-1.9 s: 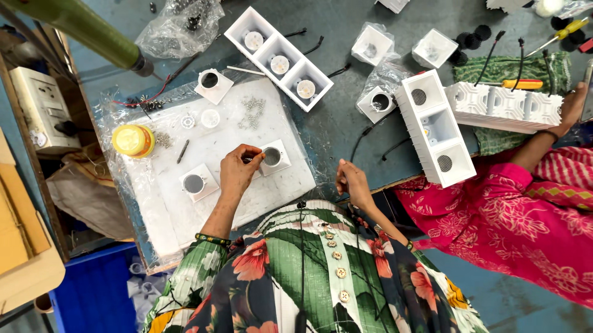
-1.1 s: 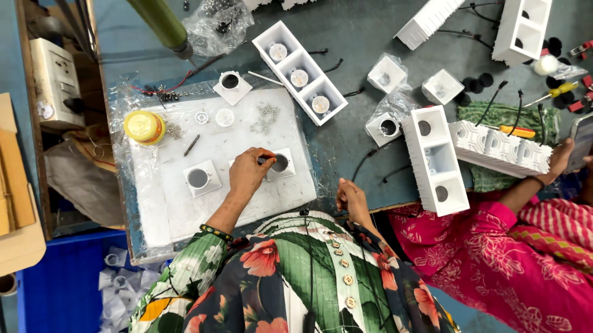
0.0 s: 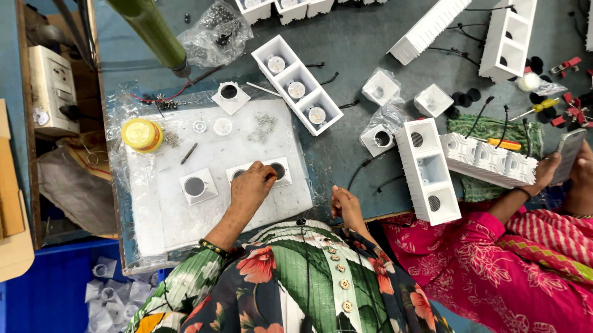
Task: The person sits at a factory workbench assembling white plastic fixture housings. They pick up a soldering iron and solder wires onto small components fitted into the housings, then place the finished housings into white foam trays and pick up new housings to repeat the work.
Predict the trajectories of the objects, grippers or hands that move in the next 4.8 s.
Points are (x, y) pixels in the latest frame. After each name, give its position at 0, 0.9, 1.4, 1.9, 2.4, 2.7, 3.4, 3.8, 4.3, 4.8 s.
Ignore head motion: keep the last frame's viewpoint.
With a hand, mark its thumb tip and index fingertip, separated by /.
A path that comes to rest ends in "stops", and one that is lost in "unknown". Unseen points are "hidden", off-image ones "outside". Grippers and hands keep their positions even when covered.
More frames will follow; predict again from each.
left hand: (275, 178)/(272, 175) (280, 179)/(280, 172) (276, 176)/(273, 167) (278, 194)/(271, 173) (277, 194)/(272, 174) (265, 187)/(262, 172) stops
right hand: (336, 187)/(339, 202) (334, 188)/(337, 203) (334, 188)/(337, 201) (288, 173)/(295, 170) (282, 172)/(289, 171) (284, 170)/(290, 170) (283, 172)/(287, 172) (280, 173)/(289, 174) (281, 173)/(291, 177) (281, 175)/(292, 180)

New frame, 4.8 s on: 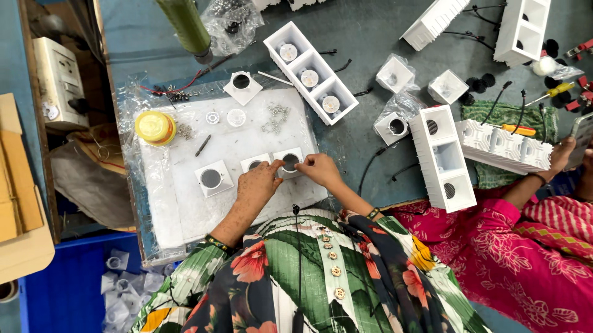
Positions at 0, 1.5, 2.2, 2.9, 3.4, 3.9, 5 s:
left hand: (283, 181)/(282, 163) (255, 166)/(251, 165) (254, 167)/(254, 162) (261, 177)/(260, 170) (265, 179)/(263, 174) (265, 175)/(258, 169) (254, 171)/(250, 166)
right hand: (295, 166)/(306, 170) (324, 181)/(329, 191) stops

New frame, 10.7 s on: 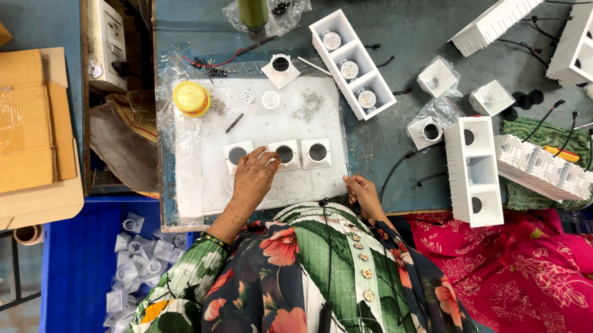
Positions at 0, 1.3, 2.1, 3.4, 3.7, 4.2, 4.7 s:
translucent diffuser disc: hidden hidden hidden hidden (309, 165) (272, 151) (268, 149)
left hand: (275, 167)/(278, 162) (273, 166)/(279, 156) (270, 167)/(277, 157) (339, 193)/(344, 173) (309, 167)/(308, 158) (275, 153)/(272, 148) (270, 150)/(269, 145)
right hand: (346, 177)/(350, 188) (369, 173)/(362, 179) (364, 176)/(359, 179) (374, 163)/(329, 169) (361, 163)/(322, 171) (358, 169)/(324, 175) (358, 170)/(327, 175)

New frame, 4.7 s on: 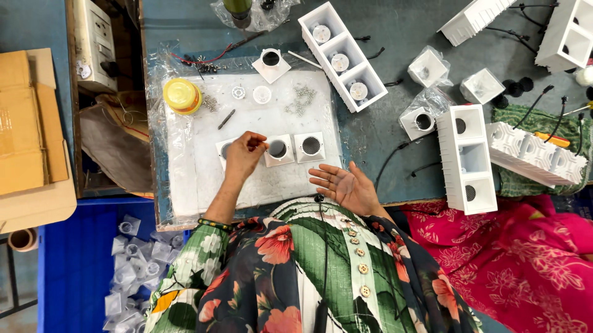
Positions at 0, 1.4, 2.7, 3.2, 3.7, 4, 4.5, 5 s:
translucent diffuser disc: (262, 143) (266, 145) (271, 145) (293, 158) (316, 171) (281, 147) stops
left hand: (264, 144)/(263, 140) (269, 147)/(266, 143) (270, 151)/(271, 144) (269, 159)/(276, 149) (315, 173)/(314, 169) (280, 154)/(278, 148) (269, 151)/(266, 145) (270, 150)/(268, 145)
right hand: (353, 161)/(322, 168) (342, 173)/(336, 176) (342, 173)/(336, 175) (342, 173)/(336, 175) (334, 169)/(329, 172) (335, 172)/(328, 174) stops

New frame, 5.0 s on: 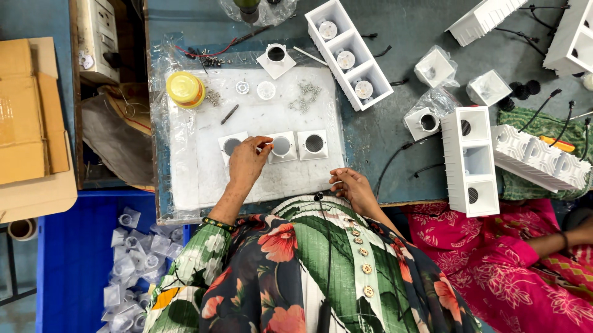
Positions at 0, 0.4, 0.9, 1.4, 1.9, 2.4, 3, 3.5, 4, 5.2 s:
translucent diffuser disc: hidden hidden (344, 180) (314, 167) (310, 145) stops
left hand: (272, 147)/(270, 142) (275, 153)/(276, 147) (322, 174)/(324, 161) (314, 170)/(314, 166) (305, 158)/(305, 155) (304, 162)/(305, 144) (311, 168)/(313, 147) (311, 168)/(311, 146) (306, 160)/(308, 143) (232, 191)/(232, 180)
right hand: (340, 172)/(333, 174) (341, 172)/(334, 174) (361, 153)/(321, 163) (352, 158)/(320, 167) (351, 167)/(332, 172) (347, 171)/(332, 173) unknown

